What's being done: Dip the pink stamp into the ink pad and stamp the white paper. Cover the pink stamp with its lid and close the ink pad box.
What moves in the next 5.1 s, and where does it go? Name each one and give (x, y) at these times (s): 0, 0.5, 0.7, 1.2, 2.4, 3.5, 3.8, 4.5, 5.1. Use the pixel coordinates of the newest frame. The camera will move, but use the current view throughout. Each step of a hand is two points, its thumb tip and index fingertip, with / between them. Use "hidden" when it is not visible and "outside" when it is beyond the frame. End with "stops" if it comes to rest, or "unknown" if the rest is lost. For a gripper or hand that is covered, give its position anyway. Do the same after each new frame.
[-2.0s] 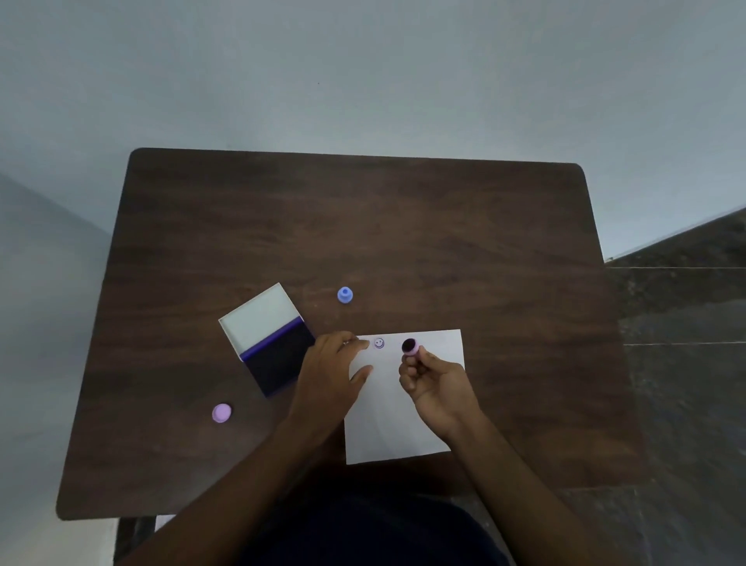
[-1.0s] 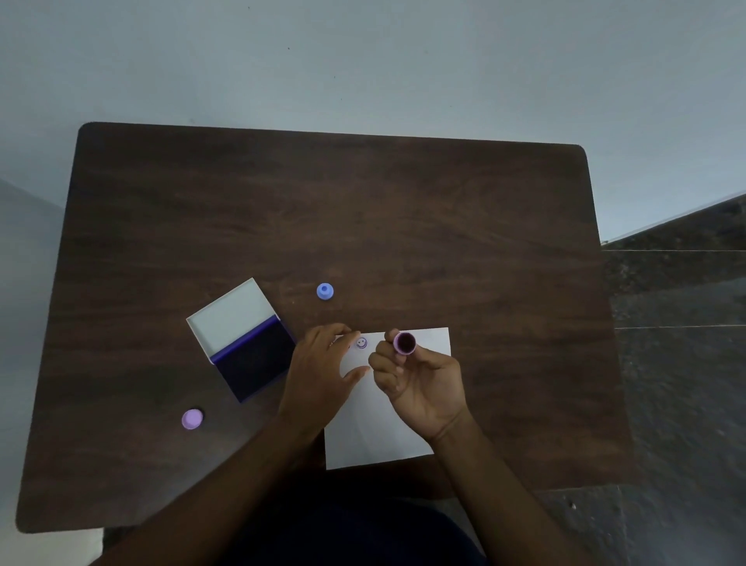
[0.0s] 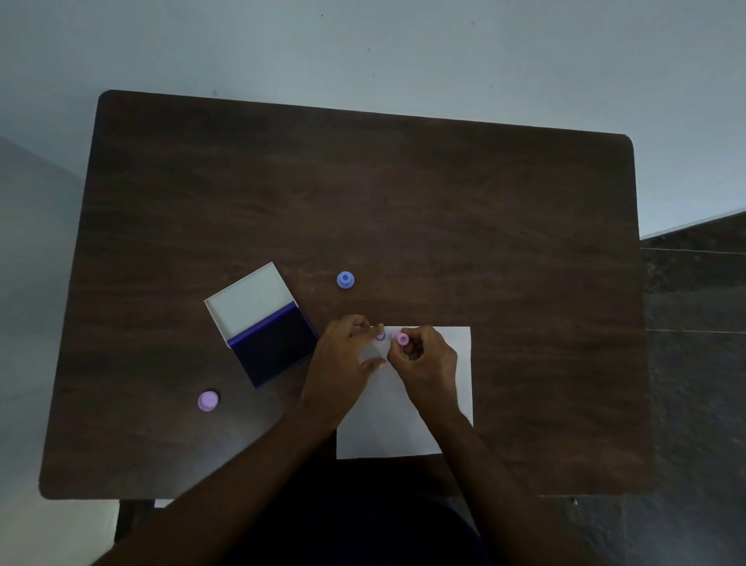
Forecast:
pink stamp: (401, 338) (400, 337) (398, 336) hidden (427, 373) (269, 391) (249, 389) (240, 387) (202, 407)
pink stamp lid: (209, 400) (209, 400) (209, 400) (209, 400) (209, 400) (209, 400) (209, 400) (202, 418) (190, 426)
left hand: (378, 357)/(364, 326) (378, 355)/(366, 325) (379, 360)/(371, 329) (370, 359)/(357, 333) (385, 363)/(372, 328) (217, 419)/(220, 409) (212, 408)/(179, 392) (205, 425)/(190, 413) (198, 431)/(178, 420)
right hand: (395, 336)/(401, 341) (392, 334)/(399, 338) (388, 332)/(396, 341) (377, 332)/(394, 329) (420, 367)/(424, 374) (262, 391)/(268, 387) (249, 386)/(249, 386) (239, 384)/(239, 395) (205, 404)/(198, 416)

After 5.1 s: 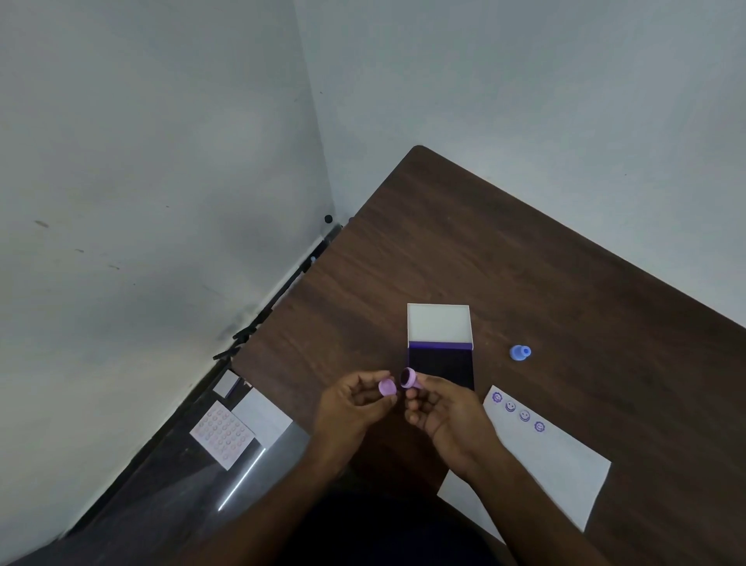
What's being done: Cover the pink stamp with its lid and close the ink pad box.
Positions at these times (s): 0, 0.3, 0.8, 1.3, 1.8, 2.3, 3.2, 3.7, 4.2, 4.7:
pink stamp: (410, 378) (403, 380) (394, 376) (401, 381) (504, 381) (547, 374) (541, 366) stops
pink stamp lid: (387, 386) (389, 380) (386, 376) (394, 382) (493, 380) hidden hidden hidden hidden hidden
ink pad box: (441, 345) (441, 345) (441, 345) (441, 345) (441, 345) (441, 345) (441, 345) (441, 345) (444, 343) (449, 363)
left hand: (398, 393)/(393, 376) (387, 386)/(389, 370) (391, 386)/(390, 371) (395, 388)/(397, 376) (451, 384)/(453, 354) (505, 377)/(508, 351) (468, 349)/(470, 332) (408, 326)/(400, 310) (407, 318)/(410, 303) (401, 364)/(408, 354)
right hand: (416, 377)/(403, 383) (409, 380)/(396, 382) (398, 376)/(390, 380) (408, 381)/(395, 384) (505, 376)/(502, 382) (545, 368)/(541, 380) (541, 366)/(544, 370) (480, 333)/(475, 322) (497, 333)/(492, 314) (501, 378)/(495, 356)

